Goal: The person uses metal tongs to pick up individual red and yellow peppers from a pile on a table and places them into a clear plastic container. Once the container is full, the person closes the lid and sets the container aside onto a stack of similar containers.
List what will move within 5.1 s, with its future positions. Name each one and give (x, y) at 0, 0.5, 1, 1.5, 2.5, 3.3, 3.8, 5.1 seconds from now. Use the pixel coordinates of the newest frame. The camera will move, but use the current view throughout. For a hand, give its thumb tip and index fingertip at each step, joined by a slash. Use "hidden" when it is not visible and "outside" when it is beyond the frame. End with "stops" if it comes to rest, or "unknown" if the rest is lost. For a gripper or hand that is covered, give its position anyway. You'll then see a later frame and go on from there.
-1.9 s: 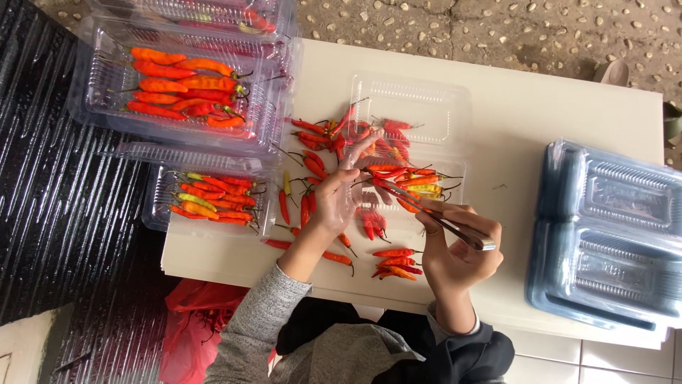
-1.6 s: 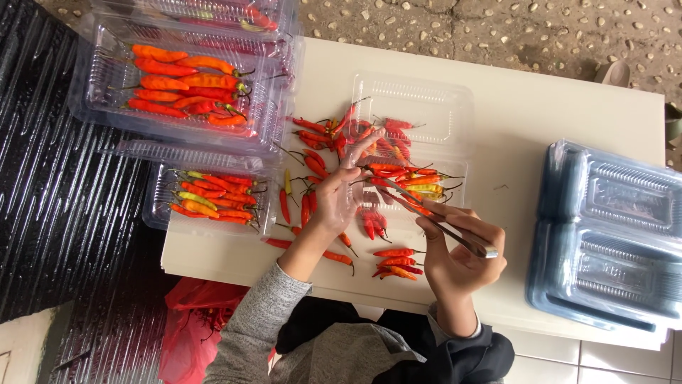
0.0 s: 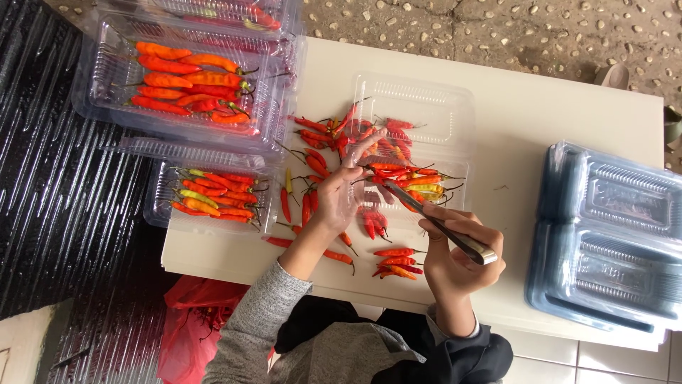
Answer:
clear plastic clamshell container: (410, 150) (409, 150) (408, 150) (408, 150) (407, 150) (406, 150) (407, 151) (378, 129)
metal tongs: (439, 221) (440, 220) (445, 220) (441, 218) (438, 216) (437, 227) (436, 222) (513, 225)
red chili pepper: (379, 179) (378, 179) (378, 180) (377, 180) (376, 179) (379, 182) (379, 179) (363, 165)
left hand: (359, 172)/(377, 132) (358, 169)/(378, 132) (357, 168)/(376, 131) (358, 173)/(375, 138) (356, 169)/(376, 132) (356, 171)/(373, 130) (359, 171)/(375, 134) (337, 156)/(349, 119)
right hand: (421, 213)/(446, 228) (419, 210)/(446, 227) (433, 212)/(459, 228) (426, 209)/(453, 225) (423, 208)/(454, 223) (418, 221)/(448, 235) (418, 214)/(447, 230) (509, 221)/(549, 232)

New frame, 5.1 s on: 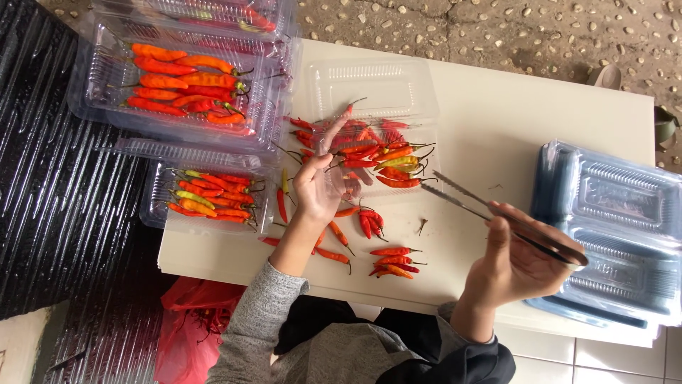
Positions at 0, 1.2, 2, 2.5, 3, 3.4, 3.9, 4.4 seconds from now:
metal tongs: (505, 221) (501, 259) (476, 249) (488, 246) (478, 252) (451, 248) (434, 244) (430, 245)
red chili pepper: (391, 252) (391, 252) (397, 250) (398, 245) (397, 244) (396, 241) stops
right hand: (502, 217)/(540, 227) (501, 256)/(531, 261) (470, 241)/(494, 247) (484, 236)/(511, 245) (475, 243)/(511, 254) (445, 239)/(472, 255) (426, 231)/(447, 249) (420, 234)/(442, 246)

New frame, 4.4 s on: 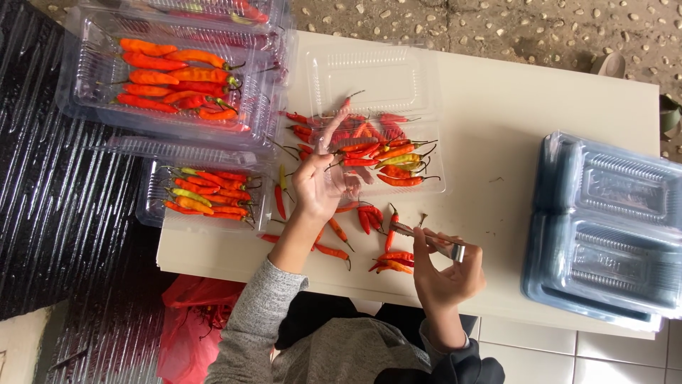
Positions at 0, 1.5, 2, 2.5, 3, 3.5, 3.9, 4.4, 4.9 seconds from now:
clear plastic clamshell container: (375, 121) (376, 120) (400, 138) (414, 152) stops
metal tongs: (428, 240) (453, 256) (504, 282) (451, 237) (442, 225) (444, 224) (441, 228) (440, 226) (446, 224)
red chili pepper: (358, 162) (358, 162) (375, 175) (383, 183) stops
red chili pepper: (391, 231) (402, 230) (427, 230) (386, 195) (381, 192) stops
left hand: (332, 149)/(343, 113) (336, 155)/(348, 113) (352, 169)/(366, 126) (360, 171)/(380, 132) (363, 171)/(383, 133) (359, 169)/(379, 136) stops
right hand: (418, 229)/(440, 241) (442, 244)/(474, 267) (500, 273)/(533, 284) (418, 236)/(453, 238) (411, 220)/(438, 222) (409, 221)/(439, 217) (412, 225)/(441, 227) (414, 221)/(439, 227) (421, 220)/(450, 226)

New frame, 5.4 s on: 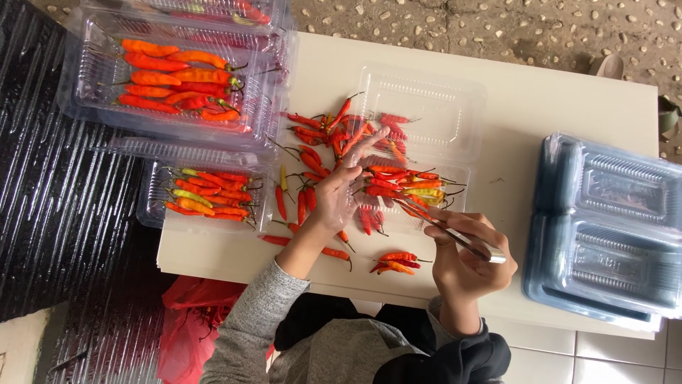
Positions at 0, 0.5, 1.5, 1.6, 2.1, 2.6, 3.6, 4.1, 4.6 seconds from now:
clear plastic clamshell container: (416, 154) (414, 153) (416, 154) (416, 154) (415, 153) (416, 153) (405, 144) (402, 138) (401, 137)
metal tongs: (449, 229) (447, 226) (447, 230) (447, 231) (420, 234) (421, 233) (507, 249) (497, 265) (485, 248)
curved orange-red chili pepper: (399, 256) (399, 256) (399, 256) (399, 256) (399, 256) (399, 256) (399, 256) (399, 256) (404, 243)
left hand: (361, 172)/(382, 133) (357, 174)/(380, 137) (360, 172)/(382, 132) (359, 173)/(380, 130) (359, 174)/(380, 136) (361, 172)/(381, 134) (353, 165)/(368, 129) (352, 163)/(365, 129) (351, 157)/(357, 124)
right hand: (424, 228)/(450, 231) (423, 220)/(450, 226) (424, 223)/(452, 230) (424, 225)/(451, 232) (396, 232)/(421, 238) (397, 226)/(421, 232) (503, 243)/(530, 245) (485, 255)/(509, 262) (474, 238)/(498, 245)

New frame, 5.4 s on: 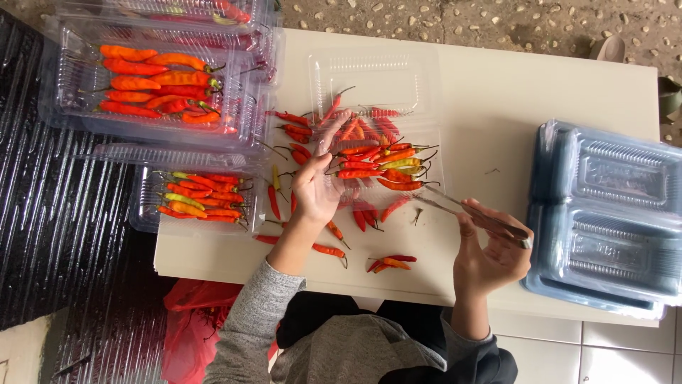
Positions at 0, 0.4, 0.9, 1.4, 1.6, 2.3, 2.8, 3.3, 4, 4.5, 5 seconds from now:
clear plastic clamshell container: (376, 123) (373, 121) (374, 121) (372, 119) (371, 119) (373, 119) (374, 120) (376, 125) (403, 146) stops
metal tongs: (474, 217) (452, 222) (433, 217) (438, 215) (433, 214) (440, 215) (448, 224) (482, 267) (431, 235) stops
red chili pepper: (358, 165) (355, 164) (358, 165) (355, 163) (355, 163) (356, 163) (356, 165) (359, 166) (373, 178) stops
red chili pepper: (358, 174) (355, 172) (358, 174) (356, 172) (355, 172) (357, 172) (356, 173) (358, 175) (371, 186) stops
curved orange-red chili pepper: (394, 206) (391, 208) (389, 206) (390, 206) (390, 206) (405, 203) (403, 205) (402, 236) (372, 196) stops
left hand: (328, 156)/(341, 114) (327, 158)/(342, 113) (328, 157)/(342, 113) (328, 157)/(341, 114) (329, 158)/(342, 115) (329, 159)/(342, 116) (330, 159)/(343, 116) (331, 158)/(344, 116) (349, 169)/(366, 131) stops
right hand: (460, 210)/(489, 215) (444, 216)/(479, 223) (419, 208)/(449, 215) (428, 200)/(452, 219) (425, 200)/(450, 215) (425, 207)/(444, 210) (435, 216)/(455, 220) (468, 257)/(481, 266) (403, 229)/(421, 238) (398, 228)/(421, 234) (397, 228)/(417, 235)

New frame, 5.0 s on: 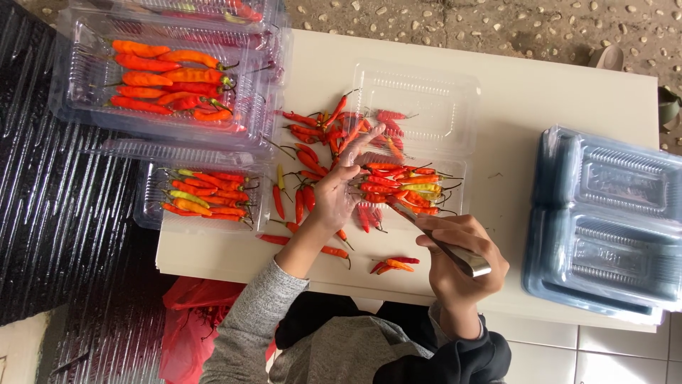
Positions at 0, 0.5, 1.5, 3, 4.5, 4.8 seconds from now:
clear plastic clamshell container: (410, 148) (409, 146) (384, 123) stops
metal tongs: (440, 237) (451, 234) (462, 232) (458, 234) (472, 238) (441, 242)
red chili pepper: (380, 180) (379, 179) (367, 165) stops
red chili pepper: (379, 189) (377, 187) (366, 173) stops
curved orange-red chili pepper: (382, 197) (379, 196) (374, 181) stops
small loose pepper stem: hidden hidden (424, 218) (484, 192) stops
left hand: (359, 168)/(377, 131) (357, 169)/(374, 130) (339, 148)/(343, 118) (340, 147)/(346, 116) (337, 157)/(345, 118) (341, 158)/(350, 120)
right hand: (409, 230)/(430, 238) (421, 231)/(447, 236) (450, 222)/(475, 233) (443, 228)/(471, 229) (454, 227)/(481, 235) (428, 232)/(457, 242)

